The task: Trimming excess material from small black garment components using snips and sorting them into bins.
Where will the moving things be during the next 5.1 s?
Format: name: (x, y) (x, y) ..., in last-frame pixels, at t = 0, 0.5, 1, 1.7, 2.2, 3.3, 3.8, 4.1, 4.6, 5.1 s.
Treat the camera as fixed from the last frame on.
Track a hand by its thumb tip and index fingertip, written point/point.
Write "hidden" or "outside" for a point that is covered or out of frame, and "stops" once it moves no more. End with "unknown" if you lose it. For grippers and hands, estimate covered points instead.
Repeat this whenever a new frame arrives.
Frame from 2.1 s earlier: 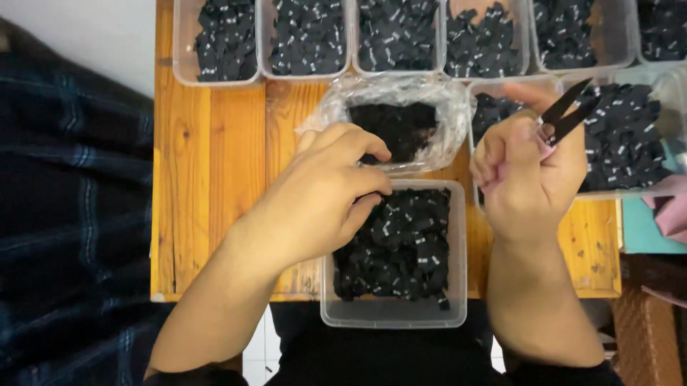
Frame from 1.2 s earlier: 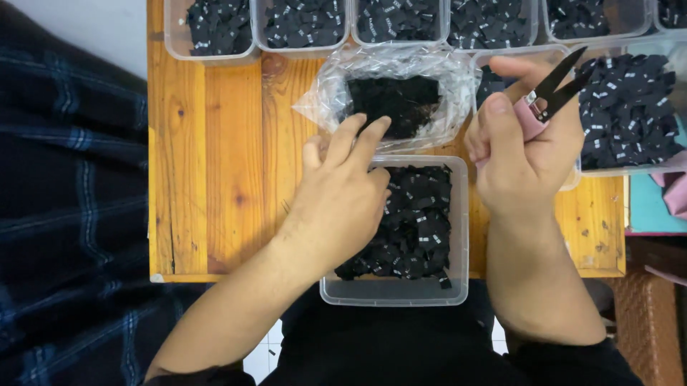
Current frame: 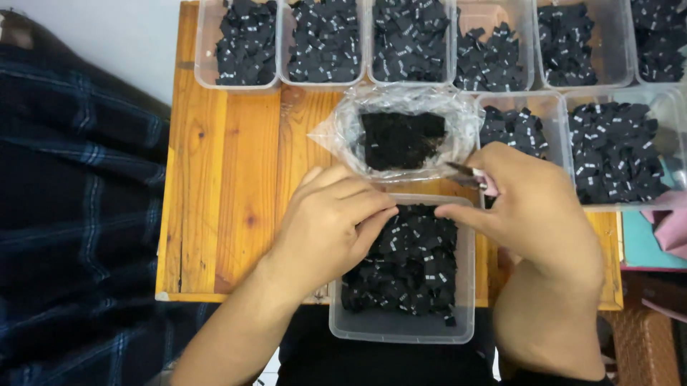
pink-handled thread snips: (478, 178) (468, 160) (494, 141) (491, 150) (492, 145) (428, 176) stops
small black fabric label: hidden hidden (411, 157) (420, 157) (408, 143) (401, 153) (401, 154) (402, 157) stops
left hand: (396, 206)/(392, 208) (415, 174)/(414, 177) (405, 159)/(406, 147) (418, 160)/(415, 152) (402, 146)/(409, 137) (397, 156)/(404, 151) (399, 157)/(404, 156) (401, 159)/(403, 157) (399, 160)/(403, 160) (400, 161)/(406, 162)
right hand: (442, 212)/(475, 176) (446, 185)/(464, 151) (436, 164)/(470, 163) (430, 163)/(466, 165) (445, 148)/(468, 156) (428, 187)/(419, 181) (426, 187)/(420, 185) stops

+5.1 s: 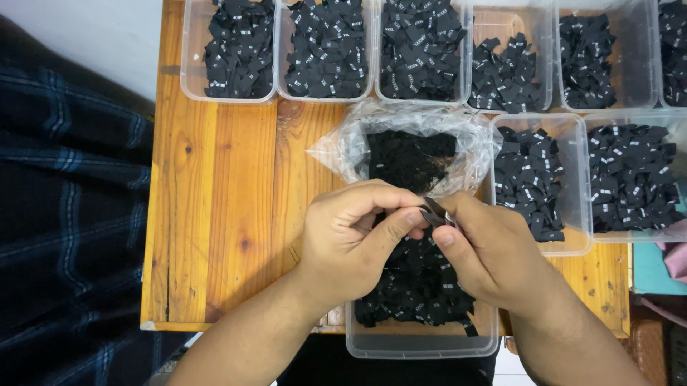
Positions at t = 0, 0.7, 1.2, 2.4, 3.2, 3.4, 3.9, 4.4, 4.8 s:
left hand: (419, 210)/(425, 210) (420, 210)/(424, 213) (421, 211)/(424, 217) (419, 211)/(422, 219) (420, 212)/(422, 218) (418, 213)/(421, 216) (419, 214)/(421, 219) stops
right hand: (441, 231)/(429, 224) (441, 232)/(427, 229) (441, 231)/(428, 230) (441, 228)/(440, 237) (448, 231)/(436, 229) (443, 233)/(429, 230) (441, 233)/(431, 230) (441, 234)/(429, 233) (442, 229)/(438, 235)

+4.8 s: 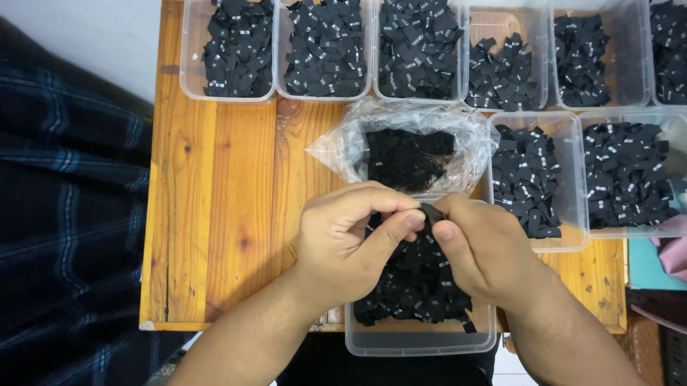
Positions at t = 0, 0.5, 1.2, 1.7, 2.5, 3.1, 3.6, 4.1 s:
pink-handled thread snips: (438, 216) (438, 217) (438, 216) (486, 210) (471, 220) (484, 213) stops
left hand: (421, 212)/(419, 218) (419, 213)/(422, 219) (420, 214)/(418, 222) (426, 214)/(434, 190) (423, 216)/(422, 181) (424, 216)/(423, 175) (425, 218)/(424, 178) (428, 219)/(431, 187)
right hand: (441, 225)/(437, 232) (440, 231)/(432, 227) (440, 226)/(433, 230) (445, 220)/(444, 208) (431, 222)/(440, 227) (440, 221)/(442, 205) (440, 217)/(445, 212) (443, 212)/(445, 212)

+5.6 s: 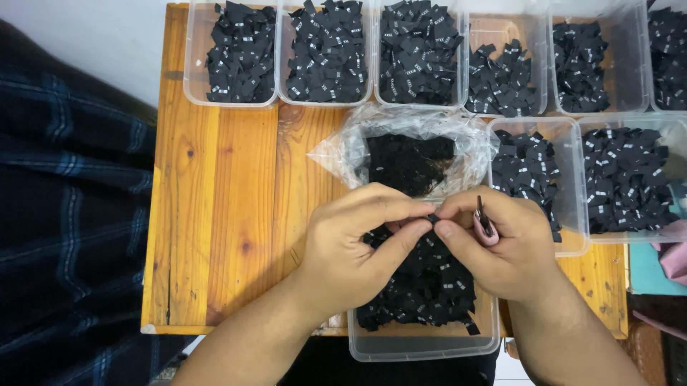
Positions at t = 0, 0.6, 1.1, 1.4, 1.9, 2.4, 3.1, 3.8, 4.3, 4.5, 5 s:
pink-handled thread snips: (483, 222) (483, 219) (466, 214) (445, 212) (441, 216) (439, 216) (440, 217) (497, 187) (538, 160) (538, 165) (537, 168)
small black fabric label: (432, 218) (432, 216) (409, 198) (412, 202) (417, 208) (418, 210) (416, 210) (408, 183) (396, 78) hidden hidden
left hand: (425, 223)/(433, 208) (426, 224)/(434, 205) (406, 204)/(412, 190) (408, 208)/(414, 196) (409, 210)/(417, 203) (413, 214)/(419, 204) (409, 212)/(418, 205) (402, 203)/(400, 172) (406, 72)/(419, 57) (420, 90)/(432, 68) (400, 262)/(403, 257)
right hand: (439, 222)/(442, 219) (441, 219)/(445, 221) (477, 230)/(431, 205) (447, 225)/(430, 208) (443, 227)/(424, 210) (440, 227)/(422, 217) (442, 227)/(426, 216) (504, 197)/(468, 186) (544, 169)/(509, 156) (544, 173)/(513, 154) (548, 184)/(506, 163)

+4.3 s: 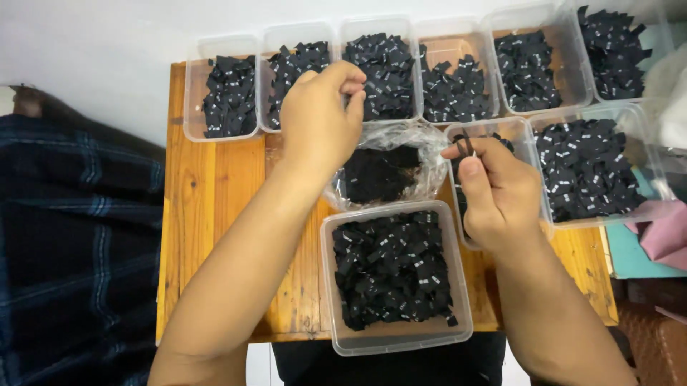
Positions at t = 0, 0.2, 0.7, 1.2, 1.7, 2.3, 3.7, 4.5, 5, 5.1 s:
pink-handled thread snips: (469, 153) (469, 158) (464, 160) (460, 165) (449, 220) (444, 217) (434, 209) (445, 210) stops
small black fabric label: hidden hidden hidden hidden (384, 249) (398, 240) (364, 198) (388, 215) stops
left hand: (356, 94)/(364, 81) (366, 107)/(373, 88) (365, 255)/(368, 252) (368, 254)/(366, 256) (387, 259)/(381, 263) (393, 253)/(393, 258) (366, 202)/(362, 174) (378, 221)/(374, 214) (380, 218)/(382, 209) (379, 219)/(381, 210)
right hand: (470, 160)/(449, 153) (471, 163)/(451, 151) (468, 172)/(445, 160) (462, 177)/(442, 160) (411, 236)/(410, 225) (406, 227)/(411, 232) (394, 222)/(394, 210) (403, 216)/(403, 213) stops

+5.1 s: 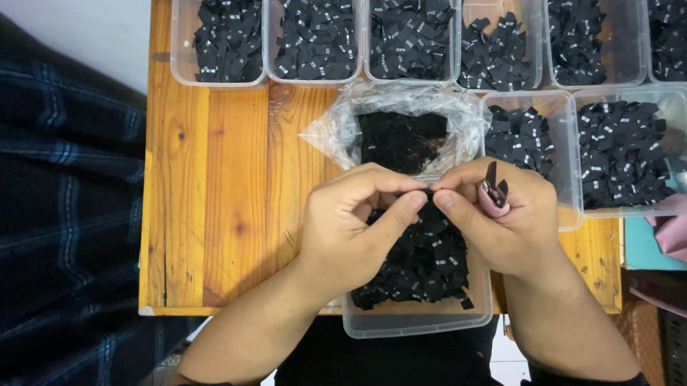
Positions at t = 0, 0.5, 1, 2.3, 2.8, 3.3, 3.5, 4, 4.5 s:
pink-handled thread snips: (494, 193) (473, 200) (432, 194) (427, 199) (440, 192) (431, 201) stops
small black fabric label: (428, 192) (409, 178) (407, 181) (408, 188) (409, 186) (413, 194) stops
left hand: (422, 198)/(425, 189) (407, 189)/(410, 174) (404, 188)/(408, 182) (407, 196)/(409, 196) (406, 194)/(407, 190) (413, 204)/(415, 199) (416, 204)/(416, 202) (413, 203)/(415, 203) (411, 200)/(411, 203)
right hand: (441, 192)/(437, 190) (444, 206)/(430, 171) (440, 210)/(425, 200) (432, 212)/(421, 211) (448, 206)/(439, 217) (436, 217)/(426, 214) (436, 217)/(427, 214) (433, 215)/(426, 215) (431, 214)/(432, 220)

